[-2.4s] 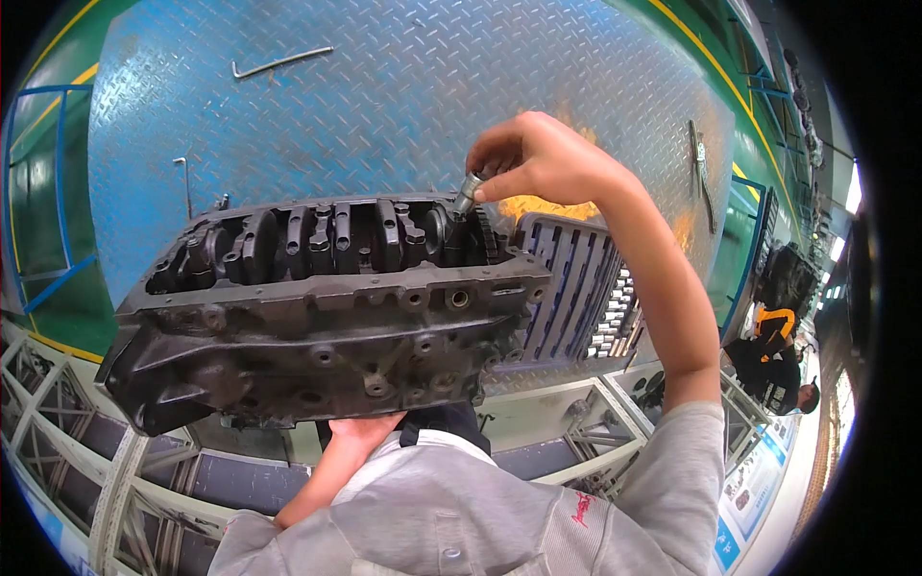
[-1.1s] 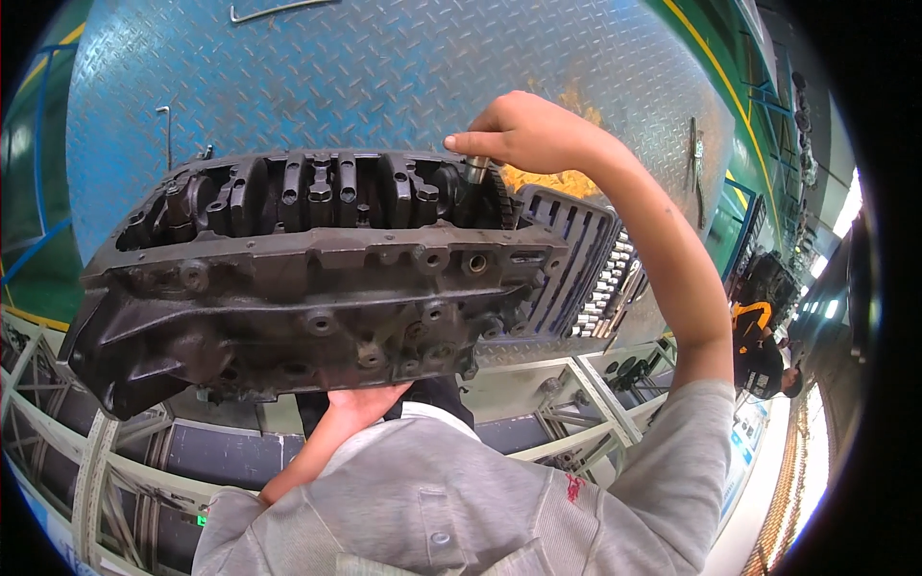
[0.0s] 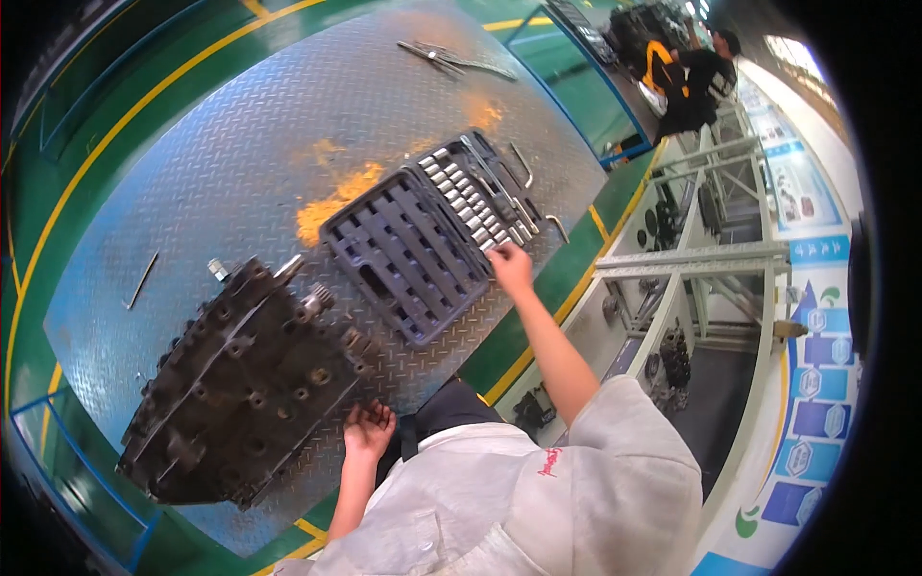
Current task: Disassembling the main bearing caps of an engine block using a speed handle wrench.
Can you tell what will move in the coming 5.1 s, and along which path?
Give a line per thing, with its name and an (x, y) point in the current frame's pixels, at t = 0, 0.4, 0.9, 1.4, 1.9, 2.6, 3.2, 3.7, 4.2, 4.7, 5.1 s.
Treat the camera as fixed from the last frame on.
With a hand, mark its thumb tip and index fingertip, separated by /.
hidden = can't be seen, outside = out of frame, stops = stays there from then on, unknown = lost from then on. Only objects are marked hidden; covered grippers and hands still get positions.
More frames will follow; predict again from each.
chrome speed handle wrench: (524, 173) (524, 173) (526, 186) (549, 207) (564, 249) (597, 345) (605, 362) (560, 372) (575, 401) (465, 307) (126, 203)
chrome socket: (217, 269) (217, 269) (217, 269) (216, 277) (243, 189) (456, 315) (459, 341) (458, 379) (445, 435) (355, 430) (242, 409)
left hand: (352, 405)/(372, 402) (410, 350)/(422, 361) (196, 269)/(176, 301) (215, 271)/(193, 292) (250, 202)/(238, 204) (441, 308)/(421, 303) (456, 344)/(440, 328) (425, 363)/(416, 356) (423, 409)/(402, 407) (548, 407)/(514, 402) (46, 214)/(105, 285)
right hand: (487, 250)/(494, 251) (546, 227)/(542, 214) (553, 217)/(550, 212) (570, 241)/(572, 242) (574, 296)/(582, 292) (602, 324)/(638, 306) (625, 321)/(657, 302) (607, 338)/(617, 326) (608, 350)/(626, 339) (585, 303)/(596, 255) unknown

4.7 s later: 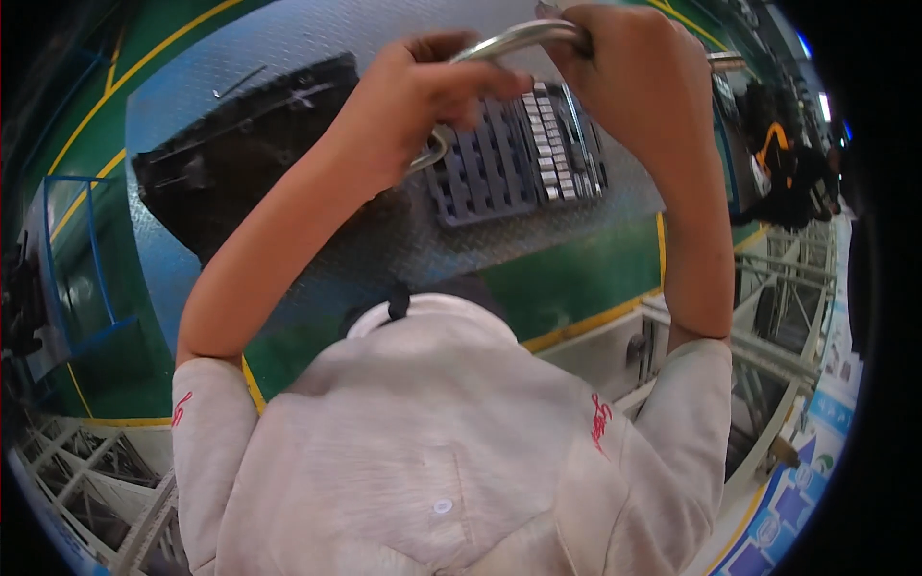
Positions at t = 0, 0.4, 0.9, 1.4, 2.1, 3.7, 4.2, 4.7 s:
chrome speed handle wrench: (483, 52) outside outside outside (275, 27) (305, 26) (296, 35) (298, 43)
chrome socket: (350, 108) (299, 52) (307, 24) (315, 59) (324, 96) (319, 74) (327, 99) (330, 112)
left hand: (514, 86)/(490, 100) outside outside outside (286, 5)/(285, 11) outside outside (298, 8)/(299, 12)

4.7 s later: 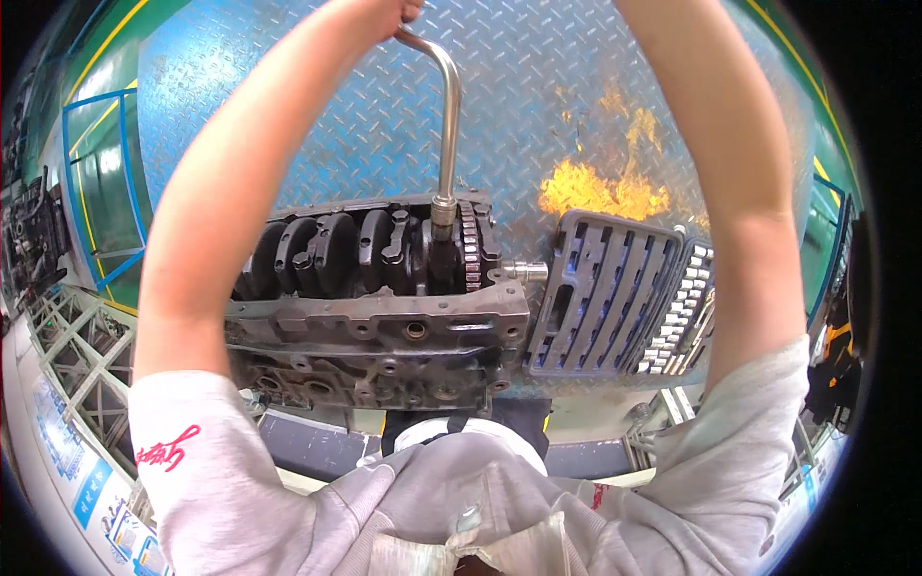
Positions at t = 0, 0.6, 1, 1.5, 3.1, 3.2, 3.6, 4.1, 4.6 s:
chrome speed handle wrench: (408, 35) hidden hidden hidden hidden hidden (336, 94) (313, 107) (314, 108)
chrome socket: (442, 212) (309, 88) outside (186, 493) hidden hidden (362, 255) (371, 255) (371, 254)

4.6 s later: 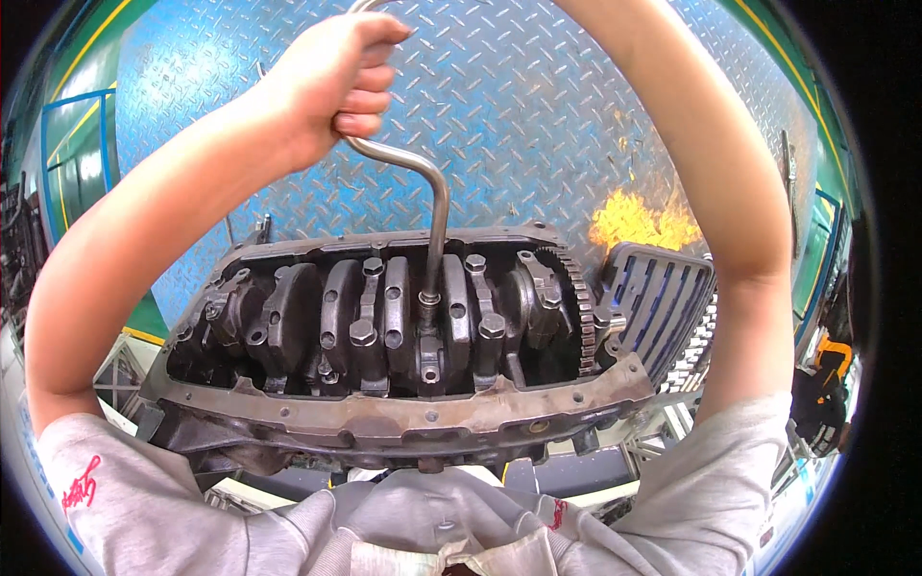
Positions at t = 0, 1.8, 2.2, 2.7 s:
chrome speed handle wrench: (353, 108) (362, 128) (452, 132) (433, 127)
left hand: (417, 27)/(360, 54) (421, 30)/(386, 41) (478, 22)/(436, 26) (464, 25)/(394, 62)

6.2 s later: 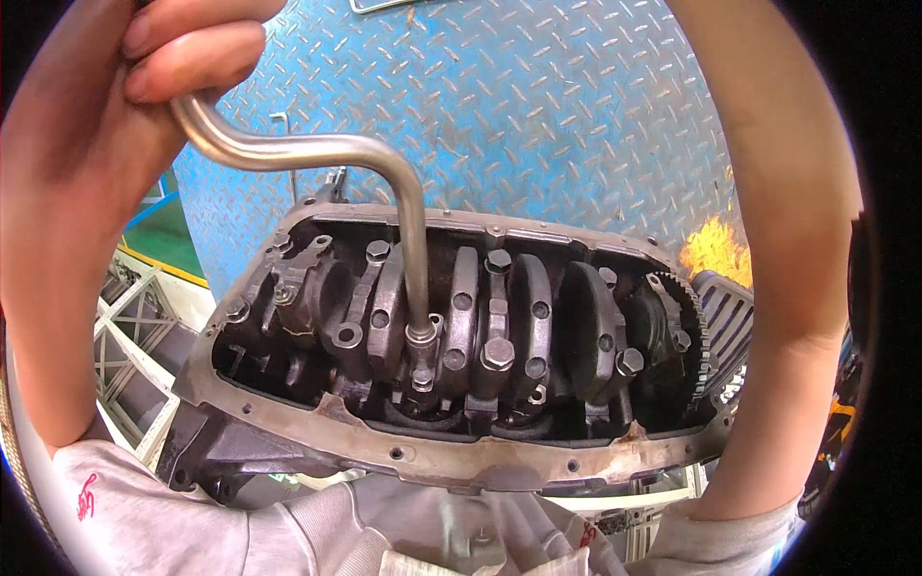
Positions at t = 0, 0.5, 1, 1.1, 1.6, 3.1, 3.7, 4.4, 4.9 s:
chrome speed handle wrench: (209, 132) (160, 186) (267, 174) (328, 154) (286, 23) hidden (629, 537) (592, 541) (533, 546)
chrome socket: (421, 343) (424, 359) (414, 361) (412, 366) (425, 348) (791, 324) (620, 500) (573, 516) (530, 527)

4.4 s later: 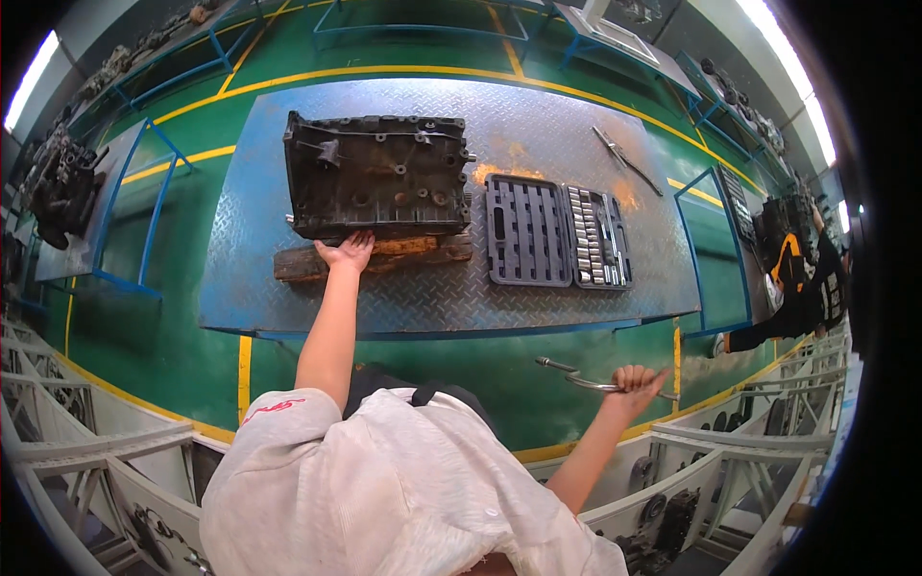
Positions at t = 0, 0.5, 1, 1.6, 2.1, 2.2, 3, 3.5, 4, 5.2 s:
chrome speed handle wrench: (598, 386) (526, 361) (388, 328) (257, 361) (191, 426) (189, 429) (236, 311) (253, 286) (258, 295) (257, 284)
chrome socket: (543, 361) (510, 342) (375, 301) (274, 345) (256, 329) (253, 326) (225, 301) (272, 283) (272, 279) (266, 297)
left hand: (312, 239)/(360, 227) (327, 246)/(375, 242) (257, 330)/(271, 339) (194, 300)/(197, 305) (202, 390)/(203, 375) (200, 408)/(209, 393) (182, 274)/(183, 284) (174, 259)/(172, 267) (196, 253)/(195, 257) (170, 343)/(195, 342)
right hand: (670, 369)/(644, 389) (562, 291)/(549, 324) (391, 269)/(391, 299) (242, 317)/(241, 342) (198, 408)/(196, 419) (195, 418)/(192, 428) (205, 272)/(210, 282) (231, 254)/(234, 252) (232, 279)/(236, 280) (143, 343)/(153, 344)

